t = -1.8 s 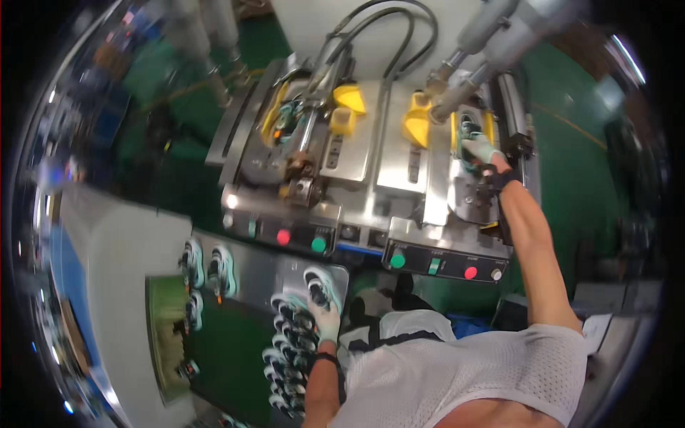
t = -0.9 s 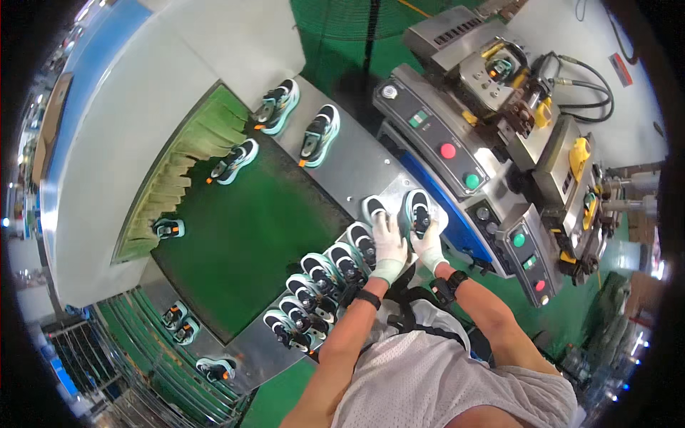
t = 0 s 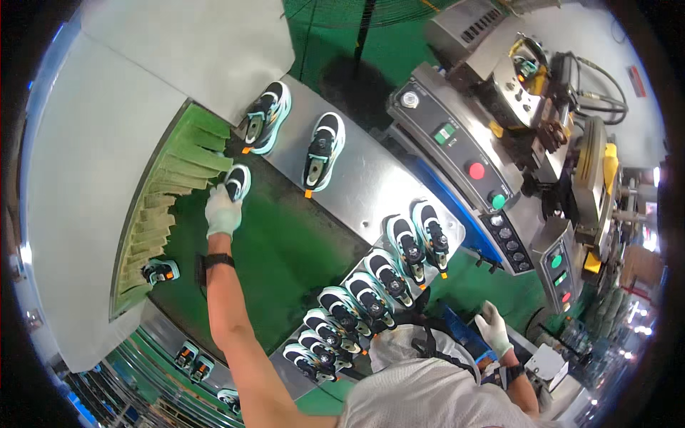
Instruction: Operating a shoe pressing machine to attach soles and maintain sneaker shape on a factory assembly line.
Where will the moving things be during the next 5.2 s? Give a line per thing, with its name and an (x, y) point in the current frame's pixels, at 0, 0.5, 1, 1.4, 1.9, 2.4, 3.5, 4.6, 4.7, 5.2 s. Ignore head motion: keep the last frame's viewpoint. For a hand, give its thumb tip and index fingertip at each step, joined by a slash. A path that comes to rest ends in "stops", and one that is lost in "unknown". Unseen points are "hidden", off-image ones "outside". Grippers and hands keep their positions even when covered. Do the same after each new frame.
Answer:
black and mint sneaker: (431, 235) (431, 235) (431, 235) (431, 235) (431, 235) (431, 235) (431, 235) (521, 383) (522, 405) (515, 427)
black and mint sneaker: (234, 187) (440, 292) (543, 252) (550, 269) (566, 203) (503, 75) (522, 77) hidden hidden hidden
black and mint sneaker: (526, 67) (526, 67) (526, 67) (496, 61) (518, 100) (403, 260) (399, 255) (519, 358) (529, 372) (533, 393)
left hand: (238, 202)/(225, 190) (428, 308)/(430, 275) (537, 111)/(533, 89) (495, 73)/(485, 52) (504, 108)/(497, 89) (405, 267)/(367, 262) (388, 266)/(376, 258) (513, 346)/(519, 331) (524, 363)/(533, 350) (527, 395)/(537, 385)
right hand: (476, 318)/(484, 302) (455, 291)/(438, 282) (552, 282)/(538, 249) (556, 292)/(544, 262) (580, 219)/(566, 201) (503, 77)/(502, 73) (473, 227)/(484, 196) (508, 379)/(505, 375) (504, 403)/(501, 403) (502, 420)/outside

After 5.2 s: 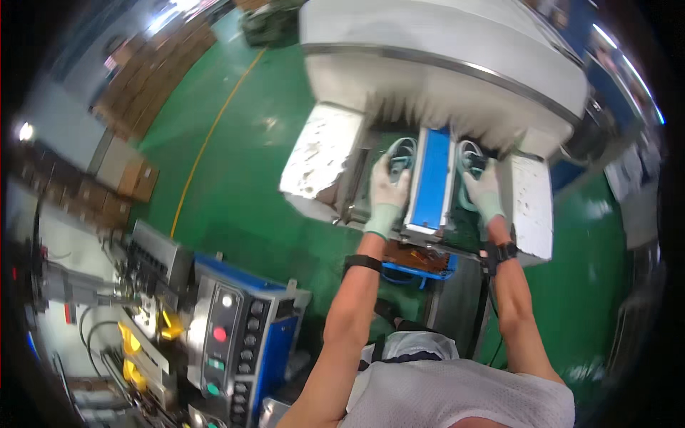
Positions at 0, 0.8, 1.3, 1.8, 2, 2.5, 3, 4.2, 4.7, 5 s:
black and mint sneaker: (136, 298) (136, 298) (136, 298) (136, 298) (136, 298) (136, 298) (163, 279) (280, 397) stops
black and mint sneaker: (471, 171) hidden hidden hidden hidden (363, 311) hidden hidden hidden hidden
black and mint sneaker: (399, 163) hidden hidden hidden hidden (407, 130) (407, 130) hidden hidden hidden
black and mint sneaker: outside outside outside outside outside (219, 383) (234, 316) (152, 287) hidden hidden
left hand: (405, 176)/(384, 157) outside outside outside outside (180, 386)/(163, 380) (175, 277)/(165, 285) (294, 385)/(292, 399) outside outside
right hand: (468, 170)/(491, 156) (307, 360)/(290, 355) (312, 318)/(308, 311) (312, 419)/(302, 413) outside (236, 379)/(238, 367) (265, 323)/(256, 309) (163, 286)/(158, 275) (254, 346)/(226, 353) (298, 309)/(272, 303)

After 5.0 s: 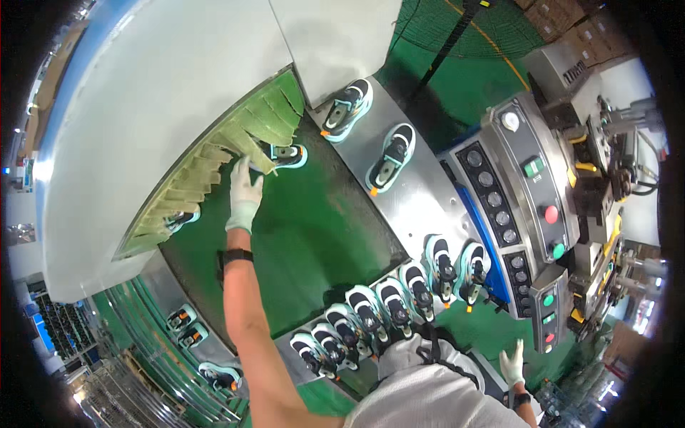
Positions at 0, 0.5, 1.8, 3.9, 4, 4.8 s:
black and mint sneaker: hidden hidden (603, 145) (440, 285) (438, 286) (428, 281)
black and mint sneaker: (280, 157) (313, 200) (576, 292) (549, 128) (550, 127) (573, 132)
left hand: (259, 179)/(246, 157) (312, 211)/(299, 195) (584, 162)/(581, 138) (412, 284)/(387, 278) (410, 284)/(385, 278) (401, 282)/(385, 272)
right hand: (502, 354)/(519, 338) (469, 331)/(480, 311) (573, 309)/(571, 286) (547, 120)/(547, 122) (550, 118)/(550, 121) (456, 279)/(475, 259)

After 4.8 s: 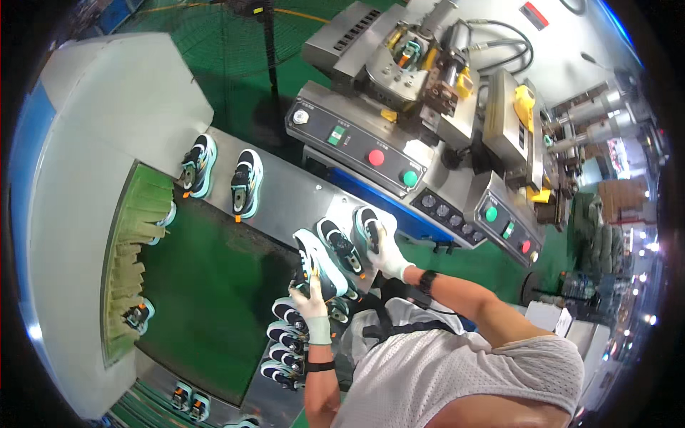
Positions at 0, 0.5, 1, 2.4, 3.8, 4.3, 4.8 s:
black and mint sneaker: (369, 231) (423, 269) (510, 378) hidden (529, 397) stops
black and mint sneaker: (318, 265) (401, 262) (527, 345) hidden (548, 359) stops
black and mint sneaker: (548, 140) (548, 140) (548, 140) (548, 140) (548, 140) (548, 140) (506, 148)
black and mint sneaker: (138, 316) (138, 316) (138, 316) (138, 316) (333, 282) (424, 244) (496, 290)
left hand: (313, 277)/(299, 276) (377, 270)/(357, 253) (514, 341)/(523, 326) (232, 355)/(223, 353) (352, 282)/(353, 277) (511, 244)/(510, 237) (504, 147)/(496, 131)
right hand: (369, 248)/(378, 220) (430, 281)/(437, 266) (508, 383)/(508, 387) outside (364, 316)/(361, 286) (489, 274)/(478, 255) (526, 300)/(524, 286)

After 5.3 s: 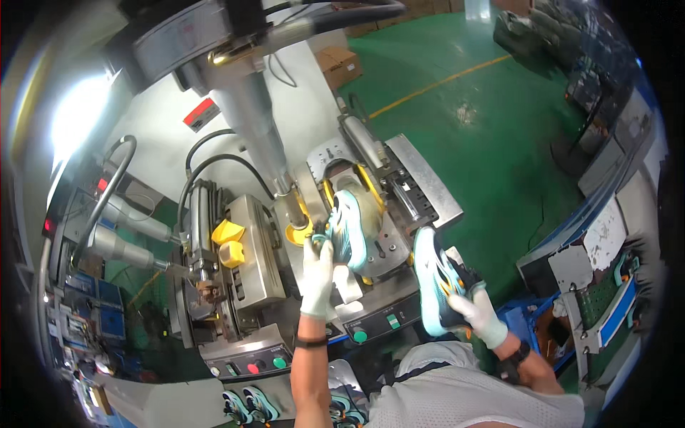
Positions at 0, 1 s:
black and mint sneaker: (346, 230) (335, 375)
black and mint sneaker: (439, 281) (344, 222)
left hand: (327, 245)/(320, 234) (350, 379)/(330, 380)
right hand: (450, 296)/(446, 272) (363, 289)/(346, 268)

